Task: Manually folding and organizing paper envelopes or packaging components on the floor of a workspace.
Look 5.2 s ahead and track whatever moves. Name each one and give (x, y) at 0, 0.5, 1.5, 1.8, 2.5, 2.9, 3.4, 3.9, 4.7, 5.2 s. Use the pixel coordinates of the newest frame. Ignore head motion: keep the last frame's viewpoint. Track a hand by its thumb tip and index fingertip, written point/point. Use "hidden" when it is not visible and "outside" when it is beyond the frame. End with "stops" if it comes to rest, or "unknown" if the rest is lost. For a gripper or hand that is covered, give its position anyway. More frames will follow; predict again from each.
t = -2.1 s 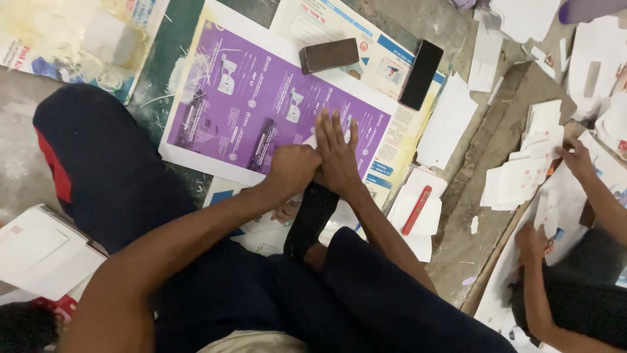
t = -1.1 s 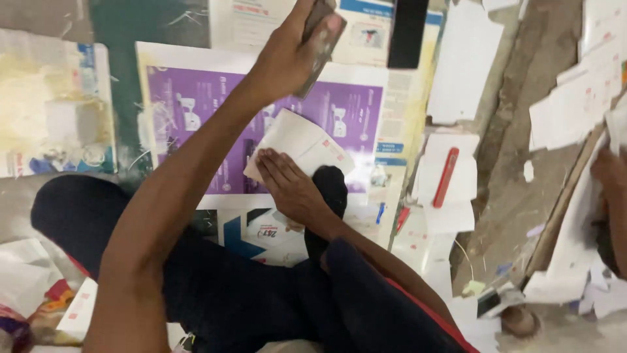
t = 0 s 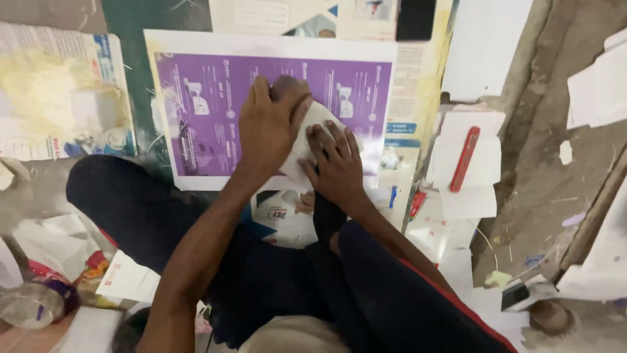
dark brown rectangular block: (286, 94) (324, 93) (314, 42) stops
fanned stack of white envelope blanks: (312, 142) (309, 140) (310, 143) (312, 131) (297, 137) (292, 136) (281, 139) (229, 151) (225, 146) (219, 147)
left hand: (306, 105)/(297, 90) (332, 109)/(343, 95) (305, 153)/(290, 139) (311, 152)/(295, 141) (280, 145)/(246, 126) (276, 145)/(264, 153) (256, 147)/(253, 157) (210, 161)/(215, 174) (251, 156)/(251, 162) (244, 161)/(239, 165)
right hand: (300, 167)/(310, 136) (311, 158)/(309, 146) (301, 156)/(346, 103) (307, 159)/(350, 98) (270, 166)/(269, 121) (284, 161)/(290, 138) (286, 163)/(289, 139) (240, 170)/(240, 147) (264, 155)/(252, 118) (252, 155)/(255, 112)

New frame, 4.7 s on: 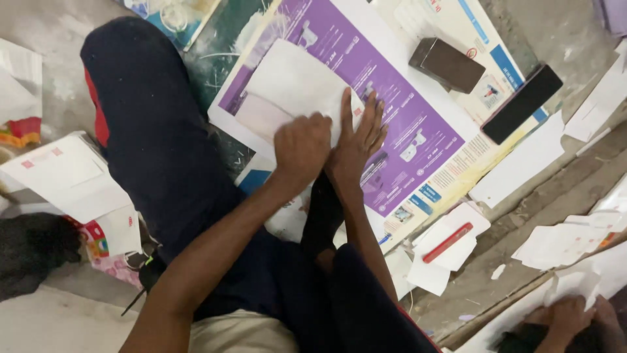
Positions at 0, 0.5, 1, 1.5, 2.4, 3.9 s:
fanned stack of white envelope blanks: (299, 103) (297, 99) (314, 124) (316, 125) (316, 122) (304, 108)
white glue sponge: outside outside outside (148, 5) (280, 75) (324, 95)
left hand: (321, 131)/(317, 137) (315, 133)/(307, 134) outside outside (282, 89)/(304, 73) (298, 102)/(321, 78)
right hand: (325, 137)/(348, 98) (315, 129)/(357, 94) (251, 102)/(276, 50) (252, 102)/(276, 51) (296, 131)/(353, 96) (297, 135)/(366, 105)

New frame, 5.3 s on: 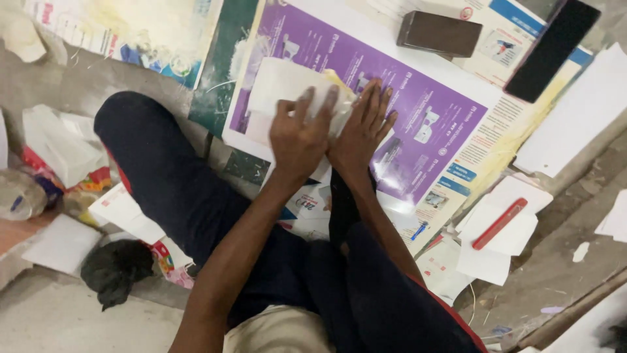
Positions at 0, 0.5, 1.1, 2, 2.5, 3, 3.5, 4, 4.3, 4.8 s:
fanned stack of white envelope blanks: (297, 108) (304, 106) (332, 112) (326, 137) (326, 137) (316, 135) (320, 126) (319, 171) (342, 145) (361, 128)
white glue sponge: (331, 98) (346, 94) (318, 76) (213, 10) stops
small batch of white envelope blanks: hidden hidden hidden (439, 177) (458, 194) stops
left hand: (322, 103)/(322, 80) (327, 106)/(326, 75) (330, 97)/(310, 70) (296, 162)/(288, 147) (384, 206)/(400, 191) (278, 159)/(269, 126) (285, 174)/(278, 163) (284, 144)/(267, 119) (320, 145)/(321, 121) (338, 146)/(338, 141)
right hand: (310, 125)/(378, 88) (327, 127)/(384, 92) (319, 129)/(395, 92) (454, 173)/(481, 176) (376, 202)/(374, 178) (340, 142)/(349, 109) (334, 123)/(345, 101) (339, 190)/(354, 156) (350, 166)/(363, 143) (398, 139)/(403, 108)

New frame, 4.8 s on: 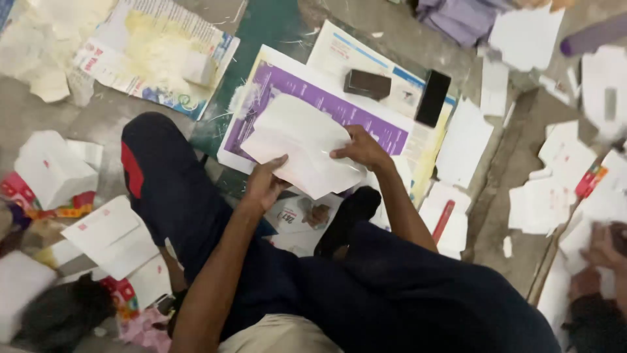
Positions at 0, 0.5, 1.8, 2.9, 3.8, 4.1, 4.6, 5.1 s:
fanned stack of white envelope blanks: (302, 145) (294, 155) (288, 161) (301, 150) stops
left hand: (287, 158)/(287, 159) (266, 180)/(263, 175) unknown
right hand: (331, 154)/(330, 135) (326, 155)/(321, 139) (325, 169)/(309, 148) (319, 177)/(317, 151) (319, 181)/(317, 153) (316, 182)/(318, 154) (318, 175)/(321, 150) (323, 153)/(330, 151)

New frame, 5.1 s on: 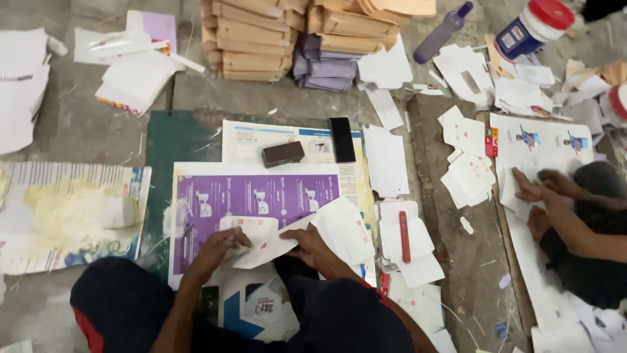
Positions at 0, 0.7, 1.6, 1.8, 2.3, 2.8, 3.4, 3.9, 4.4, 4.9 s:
fanned stack of white envelope blanks: (257, 242) (254, 232) (260, 234) (260, 235) (257, 232) (262, 230) stops
left hand: (237, 241)/(246, 247) (231, 234)/(225, 232) (238, 241)/(226, 242) (236, 235)/(230, 233) (243, 237)/(235, 231) (248, 235)/(238, 229) (245, 235)/(241, 231) (249, 235)/(241, 228) (244, 237)/(237, 236) (252, 237)/(243, 231)
right hand: (280, 239)/(286, 231) (279, 231)/(287, 222) (280, 227)/(289, 219) (283, 227)/(291, 219) stops

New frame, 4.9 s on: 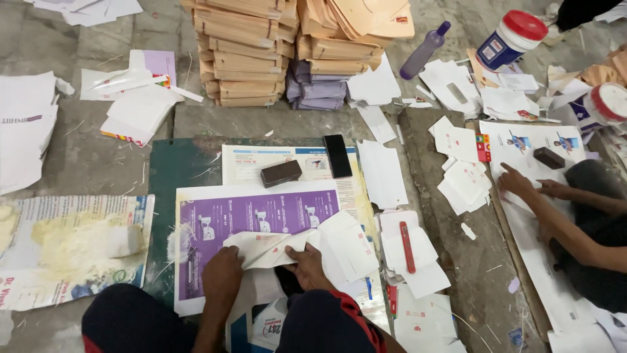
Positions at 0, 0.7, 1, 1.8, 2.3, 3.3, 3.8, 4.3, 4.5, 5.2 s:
left hand: (252, 256)/(243, 251) (256, 254)/(244, 244) (249, 252)/(245, 247) (252, 256)/(243, 247) (263, 255)/(253, 241) (272, 251)/(255, 235) (259, 252)/(252, 242) (258, 253)/(252, 240) (262, 252)/(252, 243) (267, 236)/(259, 229)

